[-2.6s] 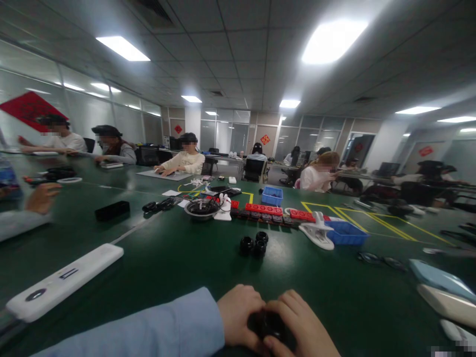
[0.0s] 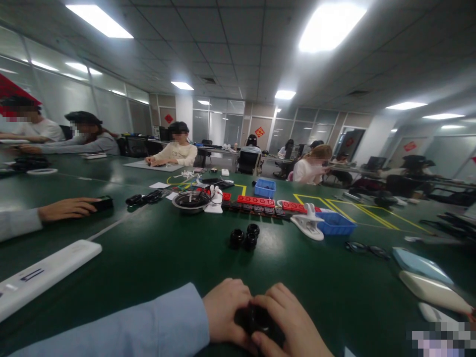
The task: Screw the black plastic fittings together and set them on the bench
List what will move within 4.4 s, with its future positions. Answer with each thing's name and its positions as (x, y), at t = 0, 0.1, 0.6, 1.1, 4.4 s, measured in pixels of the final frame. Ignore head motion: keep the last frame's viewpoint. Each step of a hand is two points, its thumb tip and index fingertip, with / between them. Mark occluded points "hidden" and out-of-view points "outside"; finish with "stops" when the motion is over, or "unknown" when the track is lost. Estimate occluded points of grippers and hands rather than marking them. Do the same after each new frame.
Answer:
left hand: outside/(247, 319) outside/(247, 319) outside/(264, 284) (270, 227)/(250, 257) outside/(254, 288)
right hand: (254, 335)/(249, 311) (253, 335)/(249, 311) (286, 265)/(297, 288) (277, 227)/(291, 256) unknown

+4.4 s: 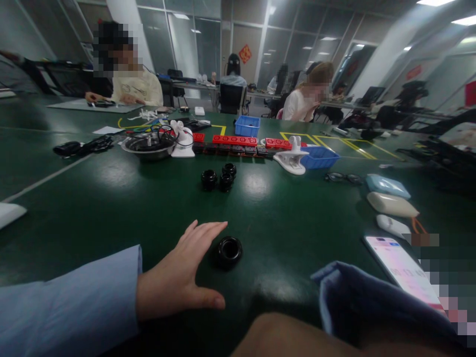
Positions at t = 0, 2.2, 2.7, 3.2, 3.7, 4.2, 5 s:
black plastic threaded fitting with nut: (228, 253) (228, 253) (228, 253) (228, 253) (223, 254) (222, 253) (209, 261)
left hand: (225, 302)/(226, 224) (218, 290)/(218, 232) (220, 296)/(219, 232) (215, 292)/(219, 234) (215, 293)/(224, 241) (219, 269)/(222, 248) (213, 257)/(221, 247)

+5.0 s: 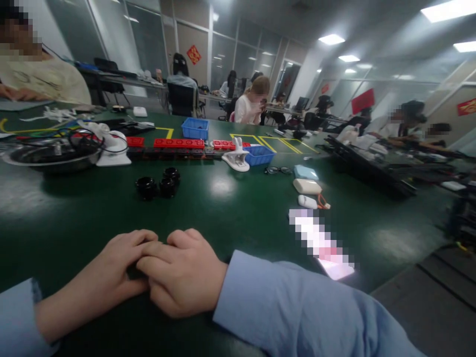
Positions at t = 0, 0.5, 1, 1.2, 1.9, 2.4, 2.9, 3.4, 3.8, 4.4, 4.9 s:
black plastic threaded fitting with nut: (139, 272) (154, 258) (157, 261) (161, 259) (151, 261) (147, 265) (136, 272) (149, 262) (156, 263) (151, 263) (157, 262)
left hand: (150, 267)/(161, 255) (155, 270)/(162, 257) (162, 274)/(161, 257) (165, 276)/(163, 255) (163, 280)/(164, 257) (164, 278)/(163, 259) (160, 275)/(161, 259) (157, 276)/(163, 259) (165, 283)/(165, 257) stops
right hand: (147, 281)/(143, 268) (135, 309)/(153, 296) (159, 267)/(177, 266) (172, 237)/(173, 237) (152, 270)/(147, 252) (152, 272)/(141, 254) (139, 298)/(123, 280) (132, 310)/(135, 308) (156, 259)/(174, 269) (150, 266)/(149, 250) (154, 275)/(149, 253)

